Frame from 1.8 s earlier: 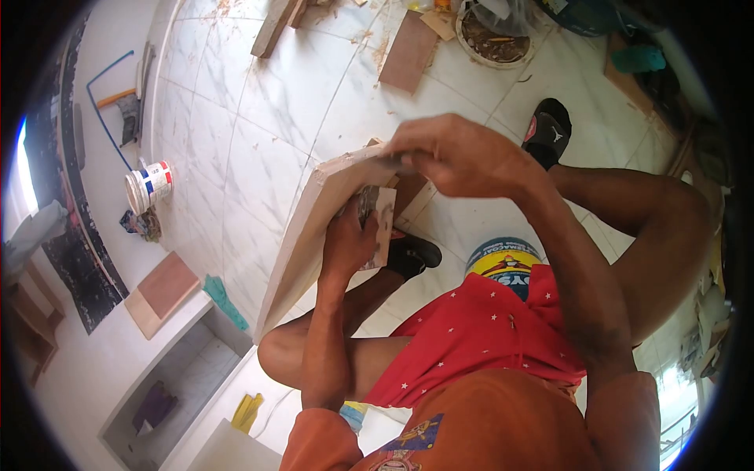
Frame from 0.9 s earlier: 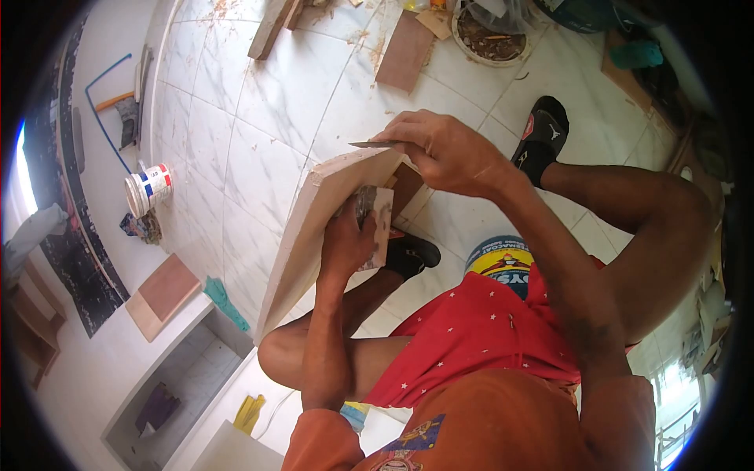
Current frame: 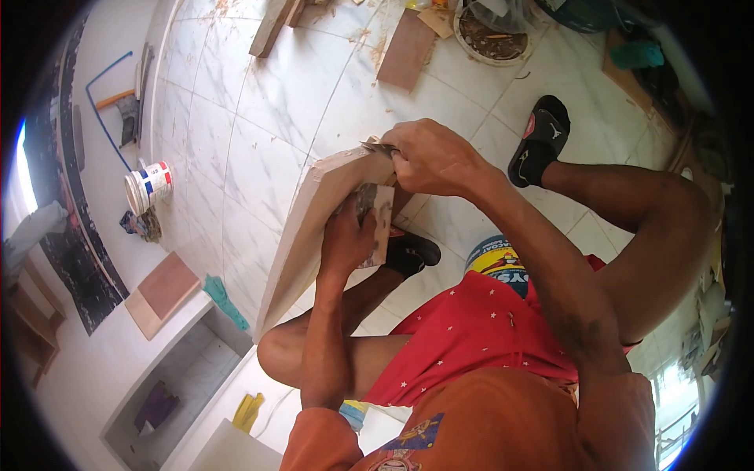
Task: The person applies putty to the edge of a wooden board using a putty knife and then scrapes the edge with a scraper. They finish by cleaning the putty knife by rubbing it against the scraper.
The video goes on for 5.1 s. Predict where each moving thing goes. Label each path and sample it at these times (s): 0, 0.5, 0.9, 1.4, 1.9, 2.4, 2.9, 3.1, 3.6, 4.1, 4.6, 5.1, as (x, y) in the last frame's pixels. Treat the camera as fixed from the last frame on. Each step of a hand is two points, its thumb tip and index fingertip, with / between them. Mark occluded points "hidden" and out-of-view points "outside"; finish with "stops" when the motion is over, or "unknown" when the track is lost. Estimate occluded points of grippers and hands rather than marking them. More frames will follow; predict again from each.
putty-smeared metal scraper blade: (377, 223) (376, 222) (366, 226) (375, 223) (377, 222) (377, 221) (366, 226) (375, 227) (379, 221) (374, 205) (364, 203) (363, 202)
dark metal scraper with black grip: (381, 147) (353, 161) (330, 170) (341, 139) (347, 152) (352, 167) (350, 168) (366, 182) (418, 181) (328, 177) (346, 187) (346, 181)
left hand: (373, 213)/(359, 190) (373, 212)/(359, 188) (373, 216)/(362, 190) (372, 214)/(358, 191) (373, 214)/(359, 193) (373, 214)/(360, 189) (374, 218)/(362, 192) (373, 215)/(359, 190) (375, 218)/(366, 200) (376, 222)/(366, 206) (367, 221)/(355, 203) (365, 219)/(352, 199)
right hand: (402, 155)/(394, 153) (393, 161)/(364, 160) (361, 197)/(335, 171) (368, 141)/(343, 133) (373, 141)/(345, 140) (392, 193)/(360, 172) (365, 216)/(350, 172) (385, 223)/(369, 179) (424, 164)/(422, 136) (363, 196)/(312, 193) (375, 221)/(323, 208) (367, 223)/(323, 206)

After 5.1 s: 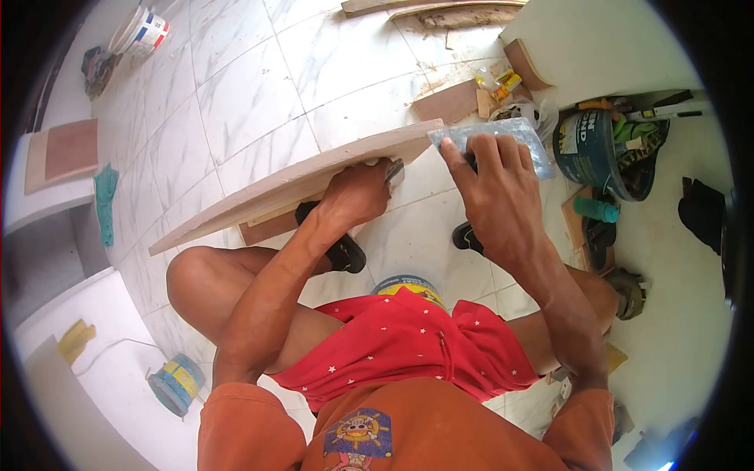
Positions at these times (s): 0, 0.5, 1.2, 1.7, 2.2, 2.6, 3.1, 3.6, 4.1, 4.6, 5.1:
putty-smeared metal scraper blade: (394, 172) (392, 173) (380, 201) (384, 196) stops
dark metal scraper with black grip: (492, 144) (494, 141) (460, 158) (449, 150) (452, 161) (445, 153) (464, 142) (452, 140) (459, 150) (457, 151) (447, 157)
right hand: (469, 177)/(454, 143) (466, 176)/(452, 146) (463, 170)/(460, 151) (441, 175)/(450, 150) (456, 182)/(457, 158) (453, 166)/(445, 154) (479, 169)/(469, 145) (462, 163)/(457, 142) (466, 171)/(461, 143) (467, 173)/(462, 148) (454, 182)/(453, 155)

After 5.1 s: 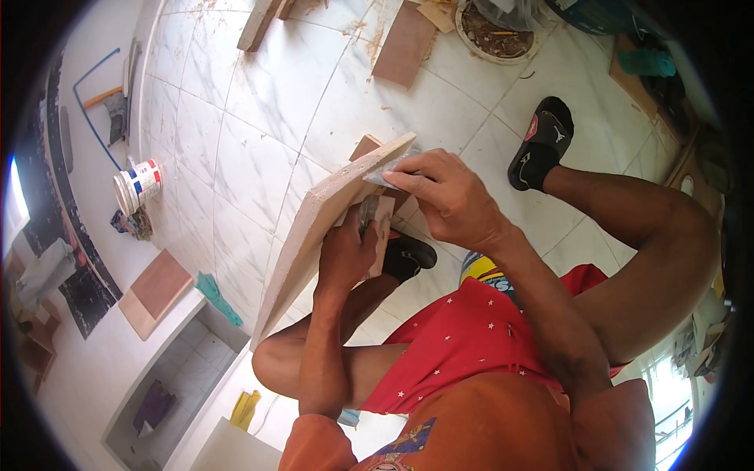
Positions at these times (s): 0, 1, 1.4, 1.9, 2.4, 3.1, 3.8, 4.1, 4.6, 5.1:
putty-smeared metal scraper blade: (377, 230) (376, 229) (377, 230) (377, 230) (377, 229) (376, 229) (372, 235) (371, 256) (364, 281) (585, 417)
dark metal scraper with black grip: (389, 174) (362, 177) (405, 161) (389, 158) (409, 161) (382, 160) (400, 188) (441, 204) outside outside
left hand: (374, 225)/(360, 204) (373, 223)/(359, 201) (374, 225)/(359, 205) (373, 225)/(359, 204) (373, 224)/(359, 200) (373, 224)/(360, 203) (370, 225)/(357, 202) (366, 244)/(351, 222) (364, 300)/(367, 274) (604, 469)/(647, 380)
right hand: (423, 189)/(390, 172) (399, 192)/(370, 174) (421, 174)/(394, 155) (411, 182)/(392, 155) (422, 179)/(405, 157) (397, 193)/(382, 163) (421, 200)/(401, 181) (448, 195)/(440, 170) outside outside

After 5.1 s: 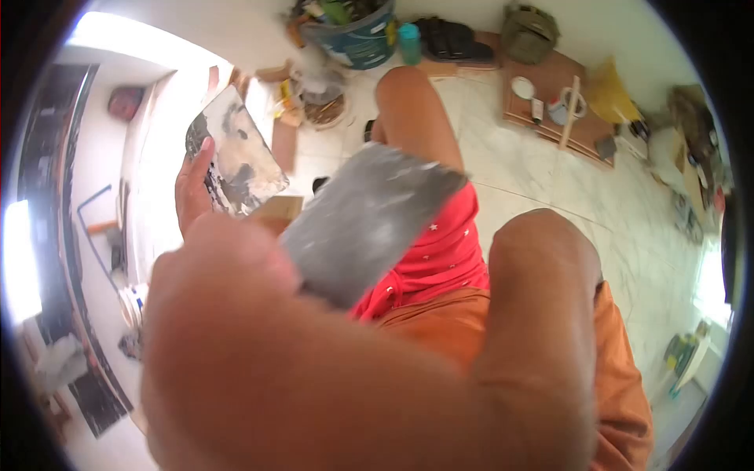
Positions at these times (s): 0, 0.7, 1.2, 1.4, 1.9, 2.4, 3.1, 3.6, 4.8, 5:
putty-smeared metal scraper blade: (237, 153) (315, 57) (456, 16) (465, 25) (396, 3) (393, 8) (379, 18) (372, 25) stops
dark metal scraper with black grip: (365, 224) (431, 68) outside (511, 6) (460, 60) (439, 72) (427, 69) (421, 67) (415, 62) (416, 62)
left hand: (220, 141)/(230, 128) (298, 45)/(309, 39) outside/(464, 3) outside/(466, 8) outside (383, 3)/(389, 6) (369, 18)/(383, 37) (369, 30)/(377, 45) (369, 31)/(373, 40) (370, 32)/(373, 40)
right hand: (291, 340)/(259, 330) (445, 33)/(440, 37) (517, 31)/outside (525, 36)/outside (480, 46)/(474, 46) (455, 54)/(454, 56) (441, 54)/(439, 52) (435, 52)/(432, 54) (427, 46)/(426, 45) (428, 46)/(426, 46)

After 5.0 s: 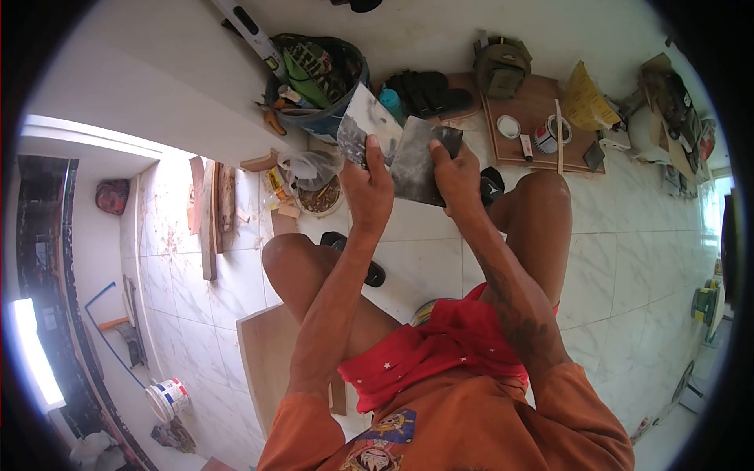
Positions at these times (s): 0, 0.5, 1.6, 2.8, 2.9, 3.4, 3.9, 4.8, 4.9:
putty-smeared metal scraper blade: (370, 127) (370, 131) (364, 146) (360, 150) (360, 160) (367, 156) (378, 163) (368, 163) (366, 159)
dark metal scraper with black grip: (424, 161) (423, 161) (428, 150) (457, 150) (466, 128) (416, 200) (402, 201) (397, 197) (396, 193)
left hand: (375, 141)/(376, 144) (374, 143)/(377, 149) (366, 150)/(365, 157) (341, 139)/(359, 133) (339, 151)/(355, 146) (345, 147)/(352, 139) (366, 162)/(352, 148) (360, 164)/(345, 151) (358, 163)/(343, 151)
right hand: (434, 142)/(430, 138) (434, 141)/(430, 137) (441, 127)/(433, 132) (472, 174)/(444, 142) (480, 174)/(460, 130) (443, 213)/(407, 192) (431, 207)/(405, 188) (411, 216)/(399, 195) (410, 212)/(400, 190)

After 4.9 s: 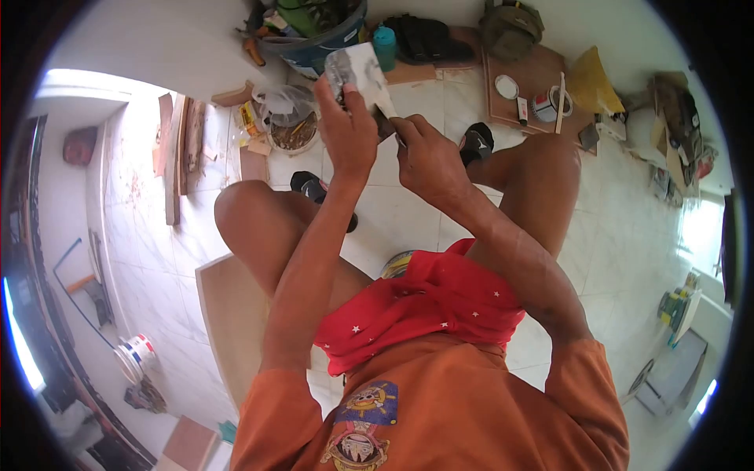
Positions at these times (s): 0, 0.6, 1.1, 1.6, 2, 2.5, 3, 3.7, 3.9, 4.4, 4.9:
putty-smeared metal scraper blade: (360, 82) (362, 73) (356, 71) (370, 69) (351, 78) (346, 79) (352, 87) (371, 125) (368, 127) (345, 122) (375, 134)
dark metal scraper with black grip: (389, 126) (374, 111) (367, 102) (380, 88) (366, 125) (363, 120) (370, 120) (389, 138) (389, 142) (444, 132) (435, 137)
left hand: (351, 85)/(334, 72) (353, 79)/(356, 95) (353, 78)/(351, 95) (374, 86)/(365, 101) (332, 68)/(337, 84) (334, 73)/(332, 99) (348, 92)/(342, 114) (366, 102)/(354, 123) (361, 105)/(350, 126) (326, 97)/(332, 113) (363, 106)/(375, 118)
right hand: (403, 149)/(394, 123) (381, 134)/(381, 114) (373, 127)/(376, 111) (380, 99)/(386, 89) (382, 152)/(382, 130) (381, 145)/(379, 126) (388, 133)/(386, 118) (398, 148)/(396, 133) (401, 155)/(396, 136) (438, 126)/(444, 124) (426, 107)/(421, 119)

